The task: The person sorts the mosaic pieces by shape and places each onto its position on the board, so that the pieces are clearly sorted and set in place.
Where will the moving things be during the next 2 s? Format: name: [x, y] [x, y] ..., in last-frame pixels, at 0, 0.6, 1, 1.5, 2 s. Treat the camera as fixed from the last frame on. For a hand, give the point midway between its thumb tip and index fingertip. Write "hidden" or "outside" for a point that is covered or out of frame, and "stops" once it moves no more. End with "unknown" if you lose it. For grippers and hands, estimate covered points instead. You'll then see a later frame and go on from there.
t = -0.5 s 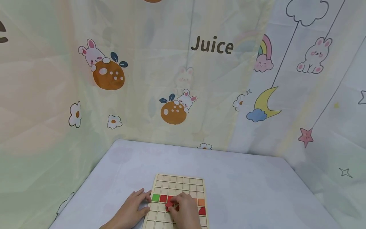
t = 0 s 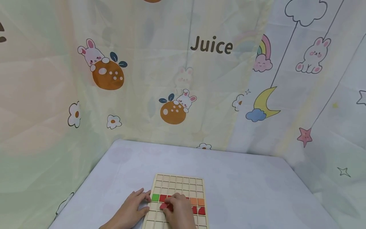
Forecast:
right hand: [163, 208] [162, 209] [162, 209] [164, 207] [173, 202]

